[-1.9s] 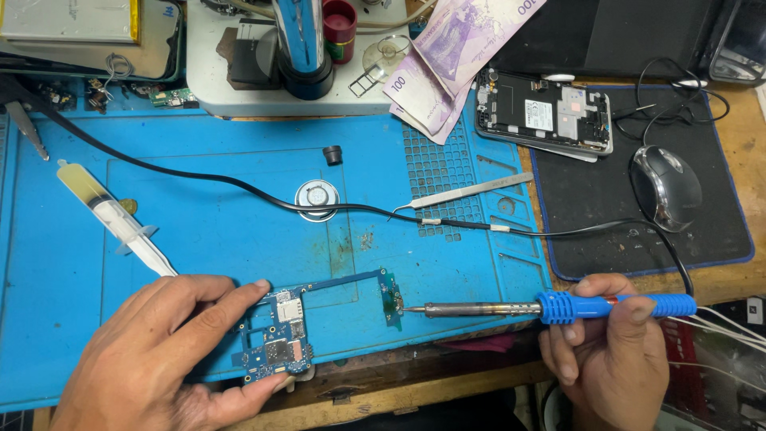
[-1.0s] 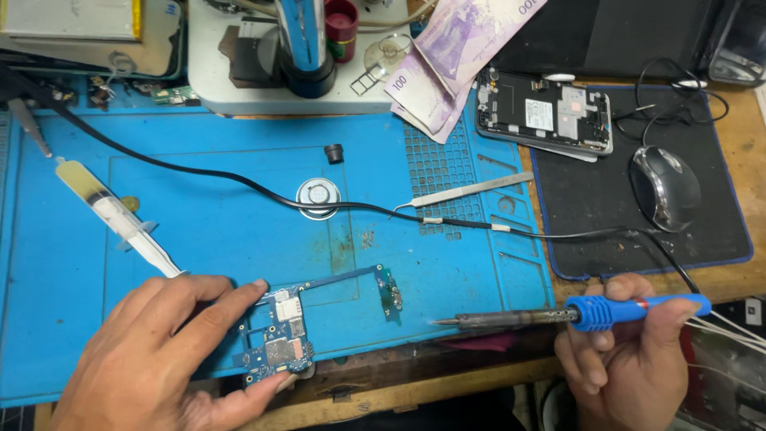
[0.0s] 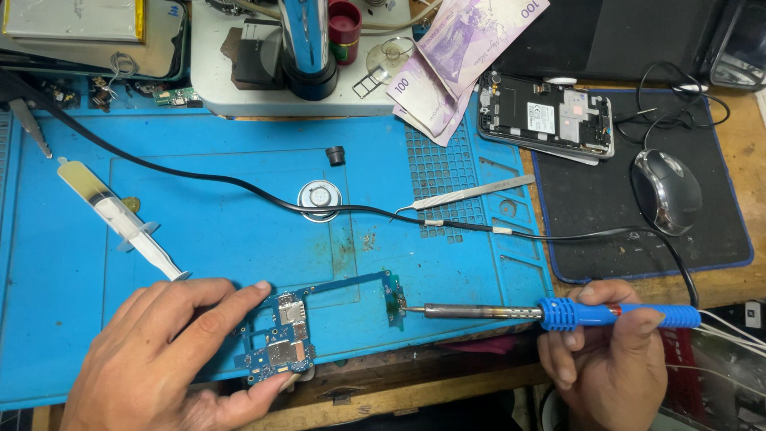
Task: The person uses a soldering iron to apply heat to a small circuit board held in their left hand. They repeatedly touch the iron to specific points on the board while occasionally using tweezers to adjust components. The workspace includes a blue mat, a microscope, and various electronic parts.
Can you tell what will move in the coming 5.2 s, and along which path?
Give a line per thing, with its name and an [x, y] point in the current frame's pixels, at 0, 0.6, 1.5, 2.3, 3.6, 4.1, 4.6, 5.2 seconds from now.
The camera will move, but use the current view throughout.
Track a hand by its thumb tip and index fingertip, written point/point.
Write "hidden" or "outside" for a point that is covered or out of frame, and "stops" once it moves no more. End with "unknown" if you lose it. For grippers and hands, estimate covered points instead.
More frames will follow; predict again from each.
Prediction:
blue-handled soldering iron: [555, 314] [553, 315] [556, 314] [554, 313] [603, 328] [565, 316] [559, 314] [553, 308]
right hand: [664, 316]/[591, 300] [661, 314]/[588, 303] [663, 311]/[589, 300] [661, 311]/[588, 299] [723, 326]/[634, 308] [685, 324]/[604, 301] [672, 322]/[594, 298] [664, 314]/[587, 298]

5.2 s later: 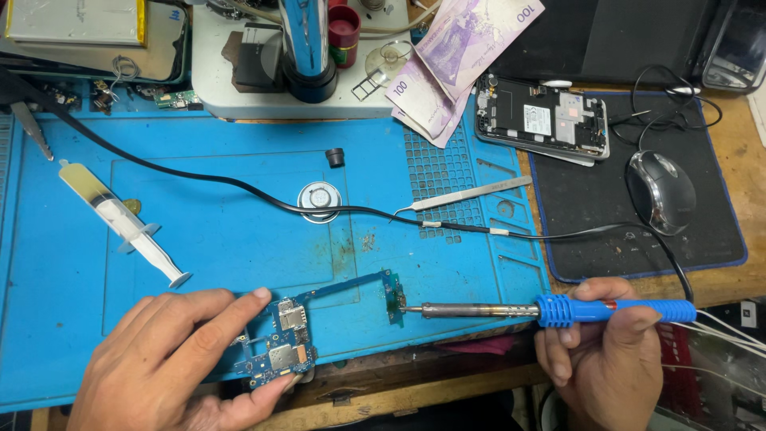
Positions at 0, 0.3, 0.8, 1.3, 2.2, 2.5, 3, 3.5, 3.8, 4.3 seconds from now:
blue-handled soldering iron: [552, 310] [553, 311] [552, 310] [551, 310] [550, 307] [548, 307] [574, 313] [566, 316] [564, 316] [559, 313]
right hand: [662, 316]/[586, 299] [662, 314]/[586, 298] [662, 313]/[587, 297] [659, 312]/[584, 292] [659, 310]/[585, 294] [658, 310]/[583, 291] [696, 321]/[615, 296] [689, 333]/[604, 308] [686, 329]/[601, 304] [675, 325]/[594, 298]

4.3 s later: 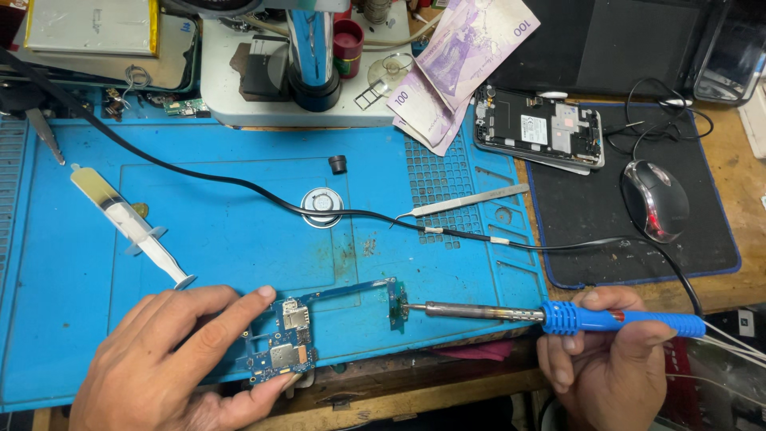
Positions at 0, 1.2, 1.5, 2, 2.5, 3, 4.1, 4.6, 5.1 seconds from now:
blue-handled soldering iron: [558, 317] [547, 304] stops
right hand: [672, 329]/[592, 303] [650, 305]/[579, 289] [649, 301]/[578, 286] [648, 302]/[578, 287] [638, 301]/[575, 288] stops

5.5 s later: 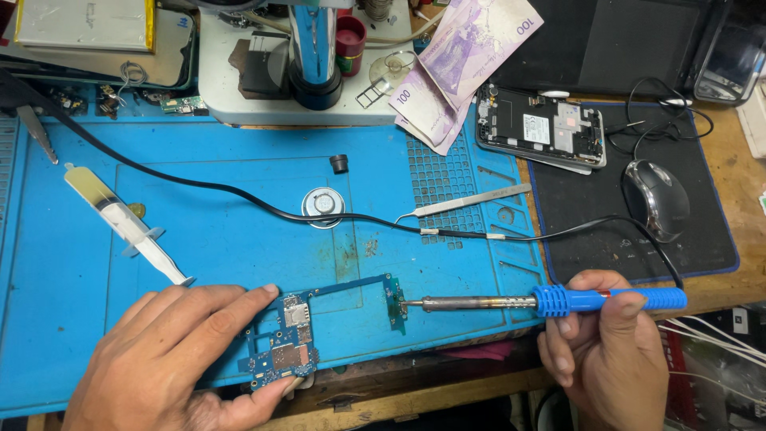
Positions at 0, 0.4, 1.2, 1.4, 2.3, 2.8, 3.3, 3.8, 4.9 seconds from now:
blue-handled soldering iron: [547, 300] [547, 301] [564, 310] [561, 310] [556, 307] stops
right hand: [643, 298]/[577, 285] [643, 299]/[577, 286] [680, 320]/[600, 294] [674, 320]/[596, 294] [668, 313]/[589, 291] [662, 314]/[587, 293] stops

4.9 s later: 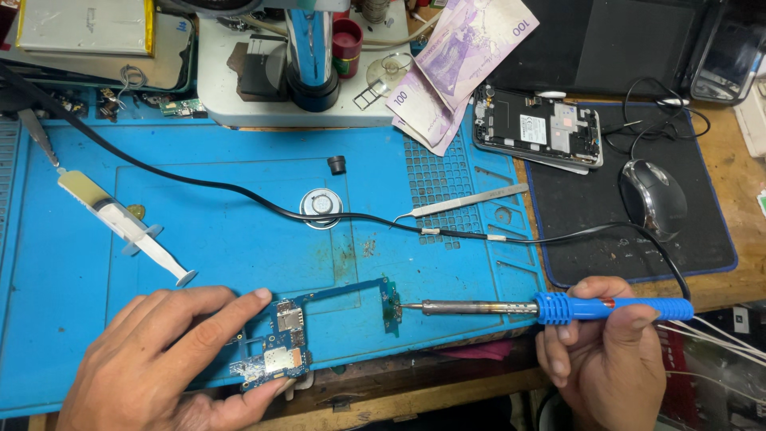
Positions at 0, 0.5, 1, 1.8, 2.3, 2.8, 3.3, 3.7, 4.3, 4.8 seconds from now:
blue-handled soldering iron: [548, 308] [550, 309] [590, 320] [562, 319] [559, 318] [555, 317] [555, 316] [554, 316] [556, 316] [564, 321]
right hand: [657, 311]/[584, 298] [659, 312]/[584, 298] [703, 318]/[624, 297] [680, 329]/[596, 308] [674, 327]/[594, 301] [670, 326]/[590, 300] [667, 324]/[590, 300] [667, 323]/[590, 298] [679, 324]/[598, 301] [683, 330]/[601, 303]

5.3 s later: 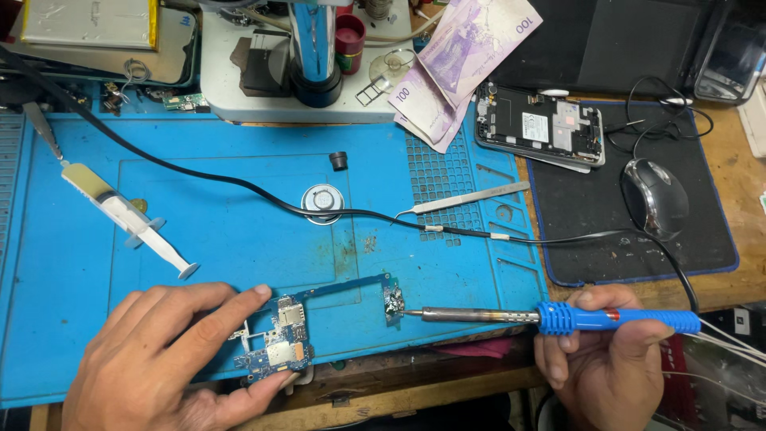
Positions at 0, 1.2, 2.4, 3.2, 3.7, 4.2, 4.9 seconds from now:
blue-handled soldering iron: [552, 318] [550, 316] [607, 310] [578, 282] [577, 282] [740, 226] outside
blue phone circuit board: [288, 330] [289, 331] [299, 355] [294, 338] [294, 341] [262, 404] [321, 295]
left hand: [273, 373]/[257, 295] [273, 375]/[256, 294] [264, 395]/[282, 378] [265, 389]/[291, 375] [266, 397]/[285, 382] outside [286, 313]/[296, 295]
right hand: [670, 328]/[587, 303] [665, 322]/[586, 299] [744, 326]/[658, 310] [707, 290]/[629, 274] [704, 289]/[625, 271] outside unknown

